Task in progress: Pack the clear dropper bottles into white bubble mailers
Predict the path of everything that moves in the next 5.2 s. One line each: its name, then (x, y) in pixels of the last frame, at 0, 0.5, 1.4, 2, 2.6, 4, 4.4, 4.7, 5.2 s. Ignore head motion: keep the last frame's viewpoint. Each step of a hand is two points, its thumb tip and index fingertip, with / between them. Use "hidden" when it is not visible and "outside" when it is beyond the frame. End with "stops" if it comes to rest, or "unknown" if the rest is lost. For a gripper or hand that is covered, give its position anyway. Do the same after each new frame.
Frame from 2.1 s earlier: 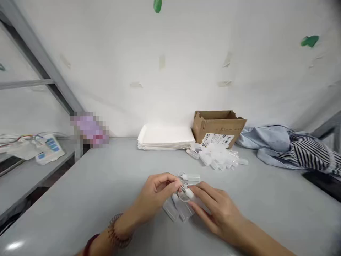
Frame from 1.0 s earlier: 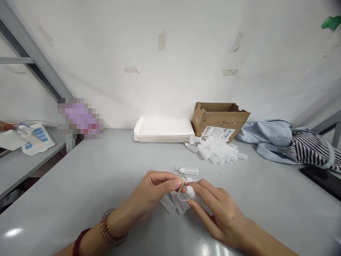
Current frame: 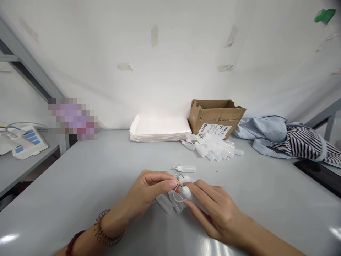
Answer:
clear dropper bottle: (188, 193) (191, 197) (192, 194) (194, 199) (193, 198) (192, 199) (191, 199) stops
left hand: (177, 180)/(180, 192) (179, 187)/(182, 196) (176, 181)/(177, 190) (178, 187)/(177, 199) (177, 187)/(177, 194) (179, 191)/(176, 201) (179, 192)/(177, 201) (178, 194)/(177, 202) (180, 193)/(176, 204)
right hand: (190, 202)/(182, 193) (194, 203)/(191, 206) (189, 198)/(184, 185) (196, 199)/(189, 205) (195, 199)/(189, 202) (196, 200)/(190, 204) (196, 198)/(195, 208) (199, 201)/(193, 206) (199, 200)/(192, 205)

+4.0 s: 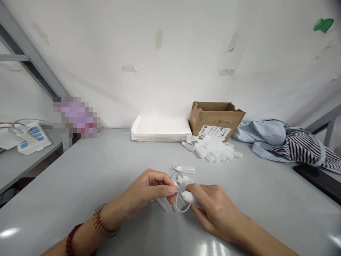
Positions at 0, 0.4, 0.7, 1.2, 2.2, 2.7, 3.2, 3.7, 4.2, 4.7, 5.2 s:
clear dropper bottle: (191, 198) (190, 199) (188, 199) (188, 199) (177, 174) (173, 187) stops
clear dropper bottle: hidden hidden hidden hidden hidden hidden hidden (191, 135) (198, 138) (190, 169) (195, 167)
left hand: (178, 189)/(175, 199) (178, 191)/(176, 200) (177, 193)/(175, 201) (179, 192)/(174, 203) (165, 172)/(159, 188) (160, 168)/(149, 184) (161, 168)/(149, 183) (158, 166)/(147, 181) (160, 166)/(156, 176) (169, 174)/(168, 152) (171, 177)/(174, 177)
right hand: (194, 199)/(188, 203) (194, 198)/(193, 208) (198, 201)/(191, 206) (198, 200)/(190, 205) (200, 170)/(198, 172) unknown

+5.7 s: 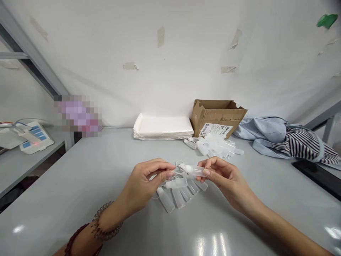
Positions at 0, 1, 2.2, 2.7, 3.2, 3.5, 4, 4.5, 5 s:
clear dropper bottle: (194, 171) (194, 173) (194, 173) (196, 175) (192, 179) (190, 180) (192, 190) (192, 202) (192, 203)
left hand: (173, 172)/(177, 173) (174, 175)/(178, 175) (175, 175)/(176, 176) (174, 175)/(175, 179) (174, 175)/(177, 181) (177, 175)/(179, 179) (190, 199)/(189, 170) (198, 225)/(192, 177) (191, 214)/(193, 179)
right hand: (204, 170)/(207, 173) (205, 172)/(207, 174) (205, 172)/(207, 174) (205, 179)/(198, 172) (201, 190)/(194, 172) (198, 193)/(188, 173) (190, 190)/(185, 166) (189, 198)/(192, 164) (189, 201)/(191, 165)

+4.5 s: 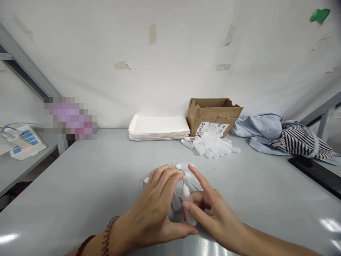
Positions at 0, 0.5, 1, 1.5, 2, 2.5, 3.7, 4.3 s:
clear dropper bottle: (188, 204) (188, 205) (189, 202) (189, 205) (191, 200) (191, 204) (173, 191) (168, 204)
clear dropper bottle: hidden hidden hidden hidden hidden hidden (201, 149) (191, 165)
left hand: (195, 227)/(187, 178) (187, 216)/(189, 180) (194, 226)/(185, 179) (189, 217)/(188, 182) (193, 219)/(183, 177) (187, 216)/(186, 180) (179, 198)/(170, 166) (167, 170)/(166, 154)
right hand: (185, 200)/(189, 164) (185, 203)/(188, 166) (186, 202)/(187, 165) (184, 203)/(185, 167) (187, 201)/(187, 166) (187, 204)/(184, 168) (205, 151)/(201, 148) (198, 168)/(191, 166)

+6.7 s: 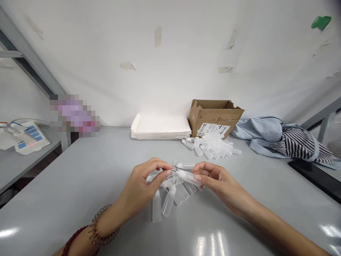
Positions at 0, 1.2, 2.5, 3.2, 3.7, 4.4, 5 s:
clear dropper bottle: (189, 178) (190, 178) (187, 185) (187, 184) (187, 184) (186, 185) (190, 182)
left hand: (170, 170)/(173, 173) (170, 176)/(179, 178) (169, 175)/(178, 175) (169, 175)/(178, 175) (169, 175)/(178, 177) (169, 176)/(179, 178) (169, 174)/(177, 169)
right hand: (195, 174)/(195, 175) (194, 178)/(199, 175) (186, 193)/(186, 198) (187, 195)/(187, 199) (187, 194)/(187, 200) (187, 194)/(187, 201) (191, 188)/(190, 196)

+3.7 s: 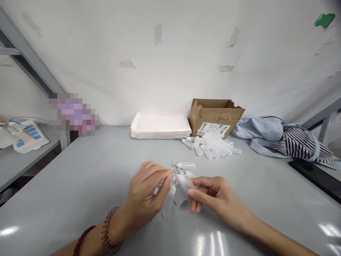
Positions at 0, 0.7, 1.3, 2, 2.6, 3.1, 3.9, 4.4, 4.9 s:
clear dropper bottle: hidden hidden hidden hidden hidden hidden (217, 148) (220, 147) (194, 162)
left hand: (169, 175)/(178, 177) (169, 176)/(179, 178) (169, 174)/(177, 168) (171, 176)/(179, 171) (162, 161)/(164, 159) (162, 161)/(164, 160) (163, 163)/(165, 163) (163, 163)/(166, 163) (170, 170)/(172, 157)
right hand: (186, 194)/(187, 200) (186, 194)/(187, 201) (190, 188)/(190, 196) (189, 186)/(189, 193) (189, 185)/(187, 181) (210, 149)/(206, 143) (213, 145)/(209, 140) (217, 143)/(213, 142) (203, 163)/(208, 167)

